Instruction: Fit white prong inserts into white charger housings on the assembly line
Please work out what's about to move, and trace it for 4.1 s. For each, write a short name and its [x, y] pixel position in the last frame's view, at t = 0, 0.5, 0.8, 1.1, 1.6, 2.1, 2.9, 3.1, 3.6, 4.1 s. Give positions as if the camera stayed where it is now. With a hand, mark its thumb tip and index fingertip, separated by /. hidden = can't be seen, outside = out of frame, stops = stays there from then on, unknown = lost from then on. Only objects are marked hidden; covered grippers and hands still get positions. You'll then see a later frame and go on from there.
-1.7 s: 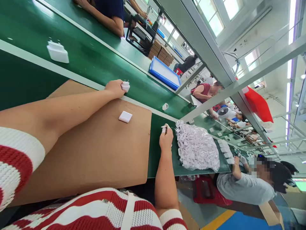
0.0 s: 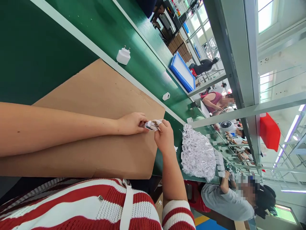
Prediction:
white charger housing: [148, 126] [148, 125] [155, 129] [150, 82] [110, 43] [110, 43] [110, 43] [110, 43] [110, 43] hidden
white charger housing: [166, 96] [166, 96] [166, 96] [166, 96] [166, 96] [166, 127] [150, 130] [148, 129] [149, 128] [162, 132]
white prong insert: [176, 149] [176, 149] [176, 149] [174, 149] [174, 142] [167, 144] [155, 131] [154, 129] [154, 128] [153, 125]
left hand: [150, 130]/[142, 129] [150, 130]/[142, 129] [150, 130]/[144, 127] [147, 87]/[141, 82] [162, 89]/[150, 76] [156, 126]/[150, 123] [149, 134]/[145, 134] [149, 135]/[144, 134] [150, 134]/[145, 134] [155, 132]/[149, 127]
right hand: [157, 130]/[150, 123] [156, 129]/[149, 128] [153, 130]/[153, 123] [173, 149]/[176, 144] [174, 145]/[176, 140] [170, 140]/[170, 136] [158, 135]/[152, 129] [157, 133]/[151, 129] [157, 133]/[152, 134] [162, 129]/[167, 121]

